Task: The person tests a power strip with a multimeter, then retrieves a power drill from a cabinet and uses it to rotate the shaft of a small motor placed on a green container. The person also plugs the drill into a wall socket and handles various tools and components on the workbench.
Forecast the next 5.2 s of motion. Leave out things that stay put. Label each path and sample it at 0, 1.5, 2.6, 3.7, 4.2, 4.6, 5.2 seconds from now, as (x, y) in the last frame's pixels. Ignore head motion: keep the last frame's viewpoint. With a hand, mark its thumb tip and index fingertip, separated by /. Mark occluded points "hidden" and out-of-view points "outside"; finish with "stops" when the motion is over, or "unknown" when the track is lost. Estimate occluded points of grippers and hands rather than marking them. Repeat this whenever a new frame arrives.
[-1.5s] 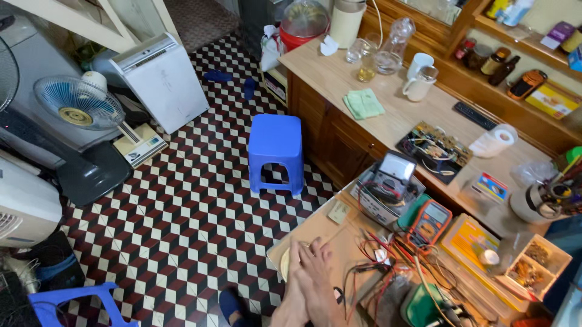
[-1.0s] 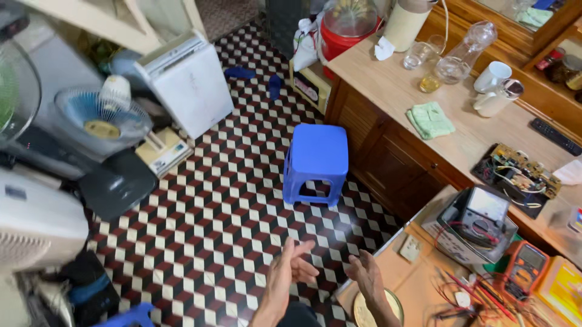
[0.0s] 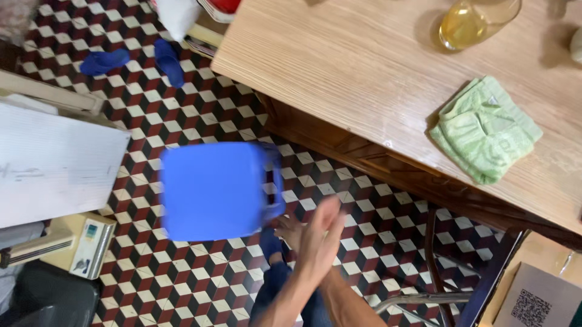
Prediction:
blue plastic stool: (218, 191) (154, 156) stops
wooden cabinet door: (318, 138) (283, 109) (275, 113) (257, 129) (277, 151) stops
red corded power drill: hidden hidden hidden (315, 192) (298, 319) outside outside
black drill cord with plug: hidden hidden hidden (320, 179) (310, 293) outside outside
left hand: (339, 216)/(332, 199) (249, 130)/(242, 122) (244, 131)/(232, 123) (241, 161)/(228, 154) (287, 273)/(287, 277) outside outside
right hand: (300, 223)/(306, 212) (335, 134)/(344, 126) (372, 140)/(360, 124) (351, 228)/(343, 213) outside outside unknown

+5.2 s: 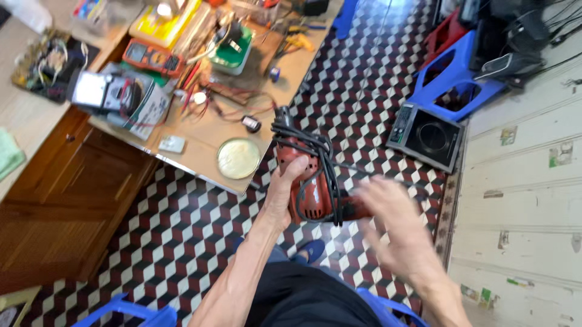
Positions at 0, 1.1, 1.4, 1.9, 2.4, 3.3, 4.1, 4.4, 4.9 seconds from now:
red corded power drill: (309, 182) (359, 140) (385, 108) (405, 75) (408, 26) (368, 43) (300, 70) (338, 67) (338, 67)
black drill cord with plug: (323, 163) (405, 140) (415, 92) (453, 17) (428, 3) outside outside outside outside
left hand: (302, 162)/(310, 160) (386, 110)/(373, 112) (425, 67)/(410, 71) (433, 54)/(417, 44) outside (370, 5)/(363, 18) (295, 55)/(291, 61) outside outside
right hand: (367, 222)/(362, 197) (498, 126)/(507, 111) (421, 97)/(415, 97) (477, 24)/(467, 27) (452, 9)/(445, 7) outside outside outside outside

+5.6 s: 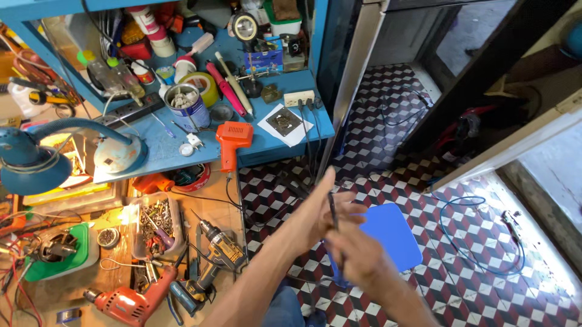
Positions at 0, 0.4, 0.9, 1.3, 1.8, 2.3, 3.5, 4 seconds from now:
black drill cord with plug: (334, 216) (369, 223) (359, 151) (347, 138) (342, 125) (345, 125) (336, 111) (327, 111)
left hand: (321, 180)/(341, 202) (353, 227)/(359, 235) (333, 193)/(332, 192) (335, 122)/(334, 106) (334, 113)/(334, 99) (332, 113)/(331, 101) (327, 103)/(327, 94) (318, 103)/(318, 94)
right hand: (343, 241)/(340, 243) (380, 209)/(353, 212) (360, 156)/(354, 163) (344, 139)/(348, 140) (343, 124)/(337, 136) (342, 123)/(340, 142) (334, 111)/(335, 125) (327, 110)/(329, 124)

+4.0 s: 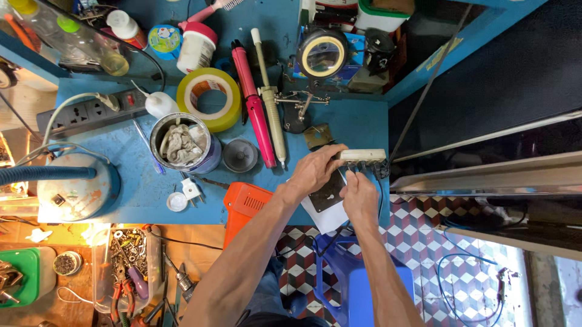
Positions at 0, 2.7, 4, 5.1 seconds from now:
red corded power drill: outside outside outside (46, 264)
left hand: (343, 162)/(345, 149) outside outside outside
right hand: (351, 171)/(348, 184) outside outside outside/(41, 267)

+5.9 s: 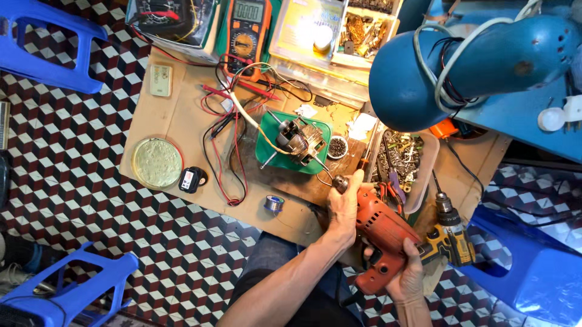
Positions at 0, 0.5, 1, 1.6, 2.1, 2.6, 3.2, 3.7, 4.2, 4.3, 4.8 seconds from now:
red corded power drill: (384, 232) (377, 212) (375, 207) (373, 201) (370, 196) (370, 193) (372, 190) (373, 194) (372, 191) (374, 192) (374, 187)
left hand: (358, 171)/(366, 182) (353, 155)/(356, 165) (350, 149)/(348, 152) (348, 145)/(346, 149) (323, 143)/(331, 139) (324, 136)/(334, 133) (355, 133)/(347, 136) (363, 132)/(349, 142) (359, 132)/(362, 144) (359, 132)/(362, 142) (358, 130)/(366, 145)
right hand: (408, 239)/(387, 223) (399, 221)/(376, 208) (395, 216)/(373, 202) (395, 210)/(374, 199) (395, 205)/(371, 195) (392, 201)/(370, 191) (394, 198)/(372, 186) (398, 204)/(367, 194) (402, 198)/(372, 190) stops

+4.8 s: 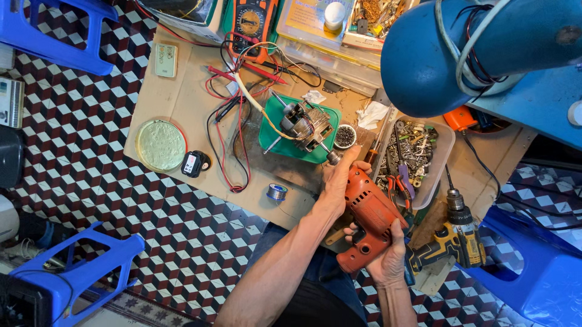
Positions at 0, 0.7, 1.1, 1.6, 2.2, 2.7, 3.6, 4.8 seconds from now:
red corded power drill: (372, 209) (370, 210) (367, 206) (363, 204) (364, 207) (365, 209) (363, 212) (343, 219)
left hand: (355, 150)/(364, 165) (360, 150)/(363, 163) (356, 148)/(359, 160) (350, 151)/(352, 156) (348, 152)/(351, 163) (349, 153)/(350, 157) (266, 156)/(258, 147) (250, 172)/(254, 164)
right hand: (398, 221)/(368, 209) (397, 219)/(367, 207) (394, 215)/(363, 205) (388, 211)/(365, 199) (388, 213)/(364, 202) (387, 216)/(368, 202) (384, 216)/(365, 201) (365, 219)/(351, 211)

